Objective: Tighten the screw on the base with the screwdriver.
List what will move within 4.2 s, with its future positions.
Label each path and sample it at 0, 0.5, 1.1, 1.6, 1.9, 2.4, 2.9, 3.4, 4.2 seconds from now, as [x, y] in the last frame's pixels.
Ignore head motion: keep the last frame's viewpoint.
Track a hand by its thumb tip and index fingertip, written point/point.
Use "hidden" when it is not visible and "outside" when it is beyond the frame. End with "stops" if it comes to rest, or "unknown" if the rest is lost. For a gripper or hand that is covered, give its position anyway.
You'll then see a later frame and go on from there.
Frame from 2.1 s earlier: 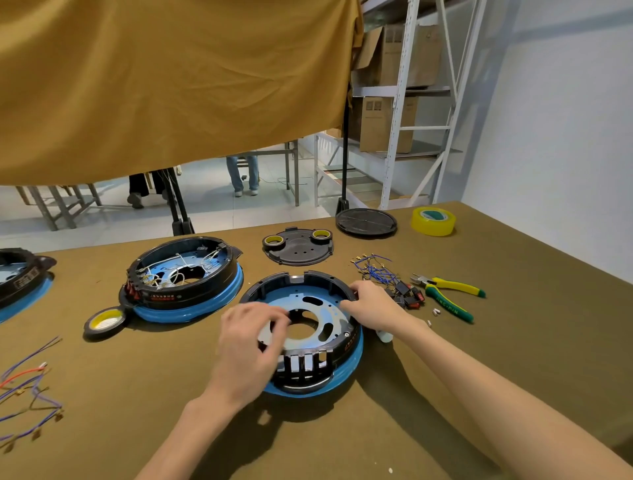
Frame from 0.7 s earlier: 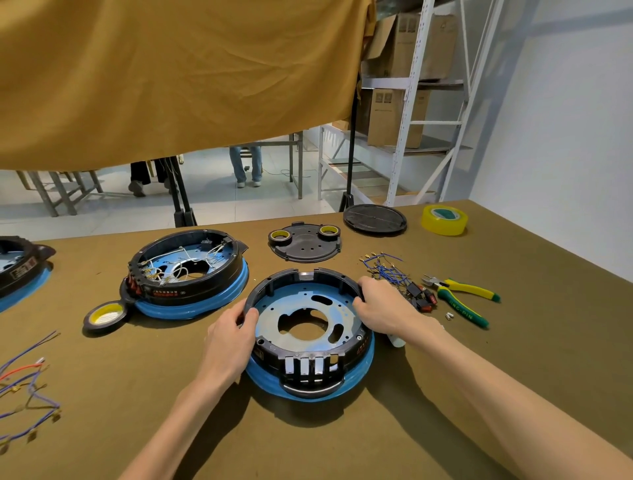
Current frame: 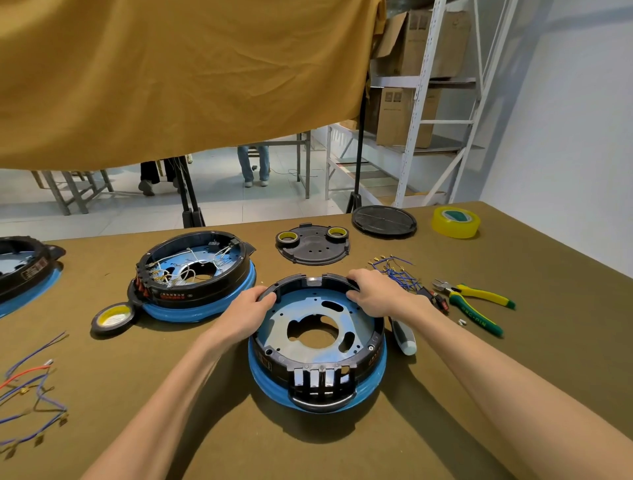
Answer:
round blue base with black ring: [316, 340] [317, 341] [331, 352] [336, 355] [337, 354] [342, 360] [335, 361] [335, 354] [335, 355]
left hand: [275, 291]/[278, 303] [275, 289]/[277, 305] [280, 310]/[269, 309] [273, 312]/[259, 299] [281, 320]/[274, 296] [297, 319]/[287, 292] [280, 319]/[281, 299] [275, 313]/[281, 301] [272, 319]/[278, 301]
right hand: [347, 288]/[346, 287] [348, 290]/[349, 287] [370, 305]/[370, 305] [362, 291]/[367, 291] [374, 292]/[375, 291] [381, 299]/[397, 319] [366, 296]/[381, 317] [359, 288]/[370, 307] [362, 292]/[371, 317]

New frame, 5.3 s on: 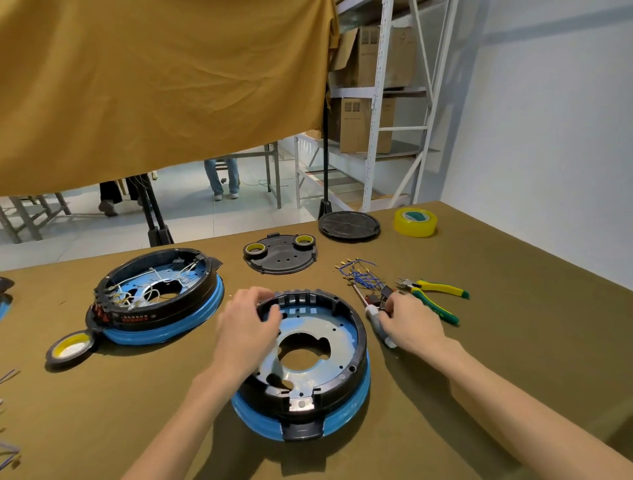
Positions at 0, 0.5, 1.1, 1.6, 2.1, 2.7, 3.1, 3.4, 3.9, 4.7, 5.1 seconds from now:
round blue base with black ring: [303, 362] [296, 357] [295, 355] [294, 355] [293, 353] [293, 353] [288, 365] [288, 353] [276, 312] [292, 320] [306, 328]
long silver screw: hidden [409, 331] [408, 330] [363, 287] [332, 301] hidden hidden hidden hidden hidden [408, 329]
left hand: [277, 303]/[275, 292] [355, 355]/[349, 312] [338, 346]/[340, 322] [337, 346]/[340, 325] [335, 345]/[340, 327] [333, 339]/[338, 326] [359, 322]/[345, 294] [351, 346]/[351, 301] [358, 326]/[324, 261] [231, 288]/[244, 300] [243, 311]/[247, 326]
right hand: [379, 304]/[388, 308] [413, 306]/[408, 318] [414, 326]/[410, 328] [369, 297]/[366, 290] [334, 291]/[330, 290] [333, 294]/[333, 295] [344, 306]/[344, 321] [343, 303]/[349, 324] [334, 298]/[327, 306] [378, 327]/[379, 310] [424, 328]/[411, 325]

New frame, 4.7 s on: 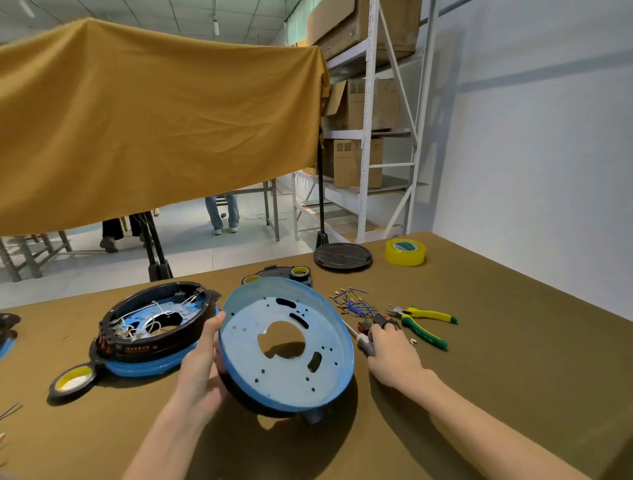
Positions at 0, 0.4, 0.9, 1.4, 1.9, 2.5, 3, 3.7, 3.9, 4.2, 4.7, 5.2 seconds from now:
round blue base with black ring: [286, 346] [300, 356] [304, 363] [323, 366] stops
long silver screw: hidden [398, 355] [390, 329] [273, 338] [259, 351] [256, 354] [259, 354] [260, 356] stops
left hand: [229, 316]/[241, 328] [240, 339]/[244, 355] [242, 357]/[243, 358] [260, 359]/[261, 375] [258, 363]/[262, 378] [256, 363]/[260, 379] [260, 365]/[261, 378] [259, 367]/[262, 378] stops
right hand: [369, 354]/[370, 336] [413, 353]/[401, 350] [402, 332]/[398, 334] [279, 328]/[280, 325] [263, 338]/[258, 335] [257, 348]/[254, 344] [260, 346]/[255, 347] [258, 348]/[257, 350] [257, 347]/[259, 349] [259, 343]/[258, 345] [259, 346]/[261, 349] [259, 355]/[257, 342]

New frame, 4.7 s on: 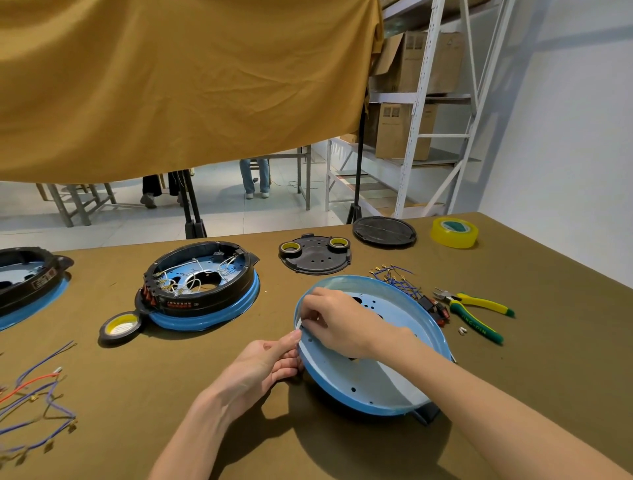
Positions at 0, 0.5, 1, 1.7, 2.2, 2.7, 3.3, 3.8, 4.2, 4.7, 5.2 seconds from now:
round blue base with black ring: [374, 347] [372, 347] [372, 348] [373, 348] [374, 348] [373, 346] [360, 342] [333, 334] [344, 338] [349, 338] [351, 339]
long silver screw: [303, 329] [304, 330] [302, 327] hidden hidden hidden [299, 318] [274, 311] [282, 316] [287, 316] [287, 318]
gray and white screwdriver: hidden hidden hidden hidden hidden hidden hidden [415, 331] [417, 276] [357, 311] [354, 308]
left hand: [305, 339]/[302, 349] [306, 342]/[301, 350] [308, 344]/[300, 349] [307, 340]/[300, 349] [306, 339]/[299, 348] [308, 337]/[301, 347] [298, 324]/[296, 332] [271, 313]/[268, 324] [282, 323]/[277, 325] [285, 324]/[284, 328] [286, 325]/[283, 328]
right hand: [302, 316]/[304, 320] [302, 326]/[300, 312] [302, 322]/[307, 322] [296, 325]/[307, 321] [299, 323]/[308, 322] [300, 319]/[304, 320] [330, 300]/[328, 278] [409, 340]/[424, 324] [425, 281]/[428, 292] [354, 307]/[364, 312] [349, 303]/[361, 309]

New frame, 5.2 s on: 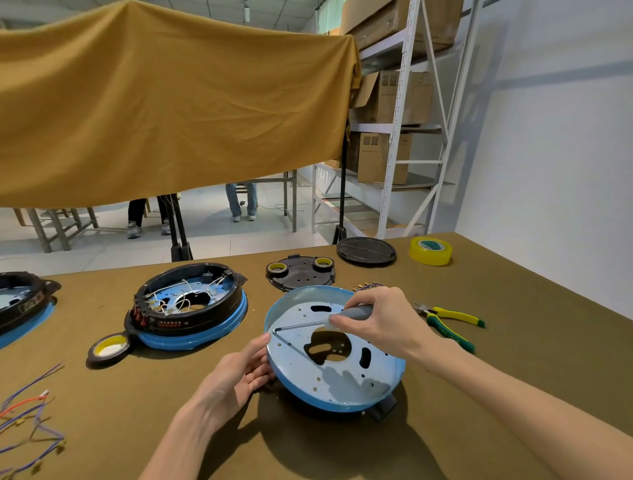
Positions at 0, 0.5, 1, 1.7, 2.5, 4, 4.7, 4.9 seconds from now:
round blue base with black ring: [334, 350] [343, 355] [347, 364] stops
long silver screw: [274, 333] [279, 344] [280, 365] [280, 367] stops
gray and white screwdriver: [334, 319] [303, 295] [289, 299] [287, 301] [293, 303] stops
left hand: [273, 339]/[270, 343] [281, 347]/[282, 362] [280, 340]/[278, 379] [279, 338]/[280, 376] [279, 341]/[283, 386] stops
right hand: [330, 315]/[341, 320] [306, 287]/[301, 276] [272, 280]/[275, 263] [268, 272]/[281, 262] [279, 275]/[284, 261] [275, 293]/[268, 260] [268, 277]/[275, 259] [272, 278]/[271, 264]

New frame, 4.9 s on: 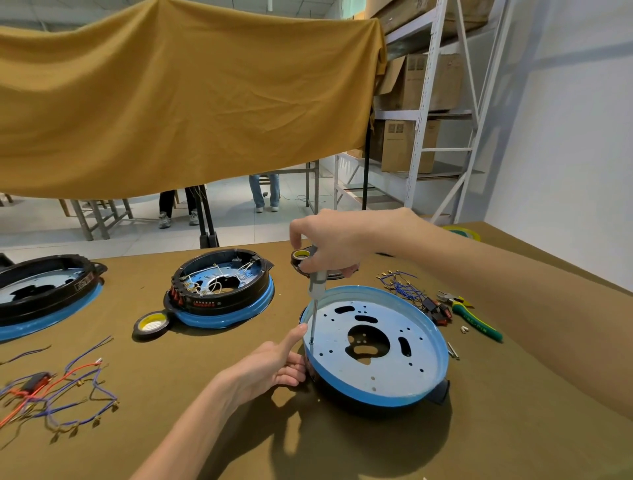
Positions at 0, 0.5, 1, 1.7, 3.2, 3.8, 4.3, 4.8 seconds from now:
right hand: [301, 261]/[299, 248] [298, 263]/[297, 241] [300, 264]/[301, 244] [305, 272]/[300, 243] [310, 273]/[294, 241] [311, 285]/[316, 275] [313, 283]/[318, 272] [308, 285]/[323, 277]

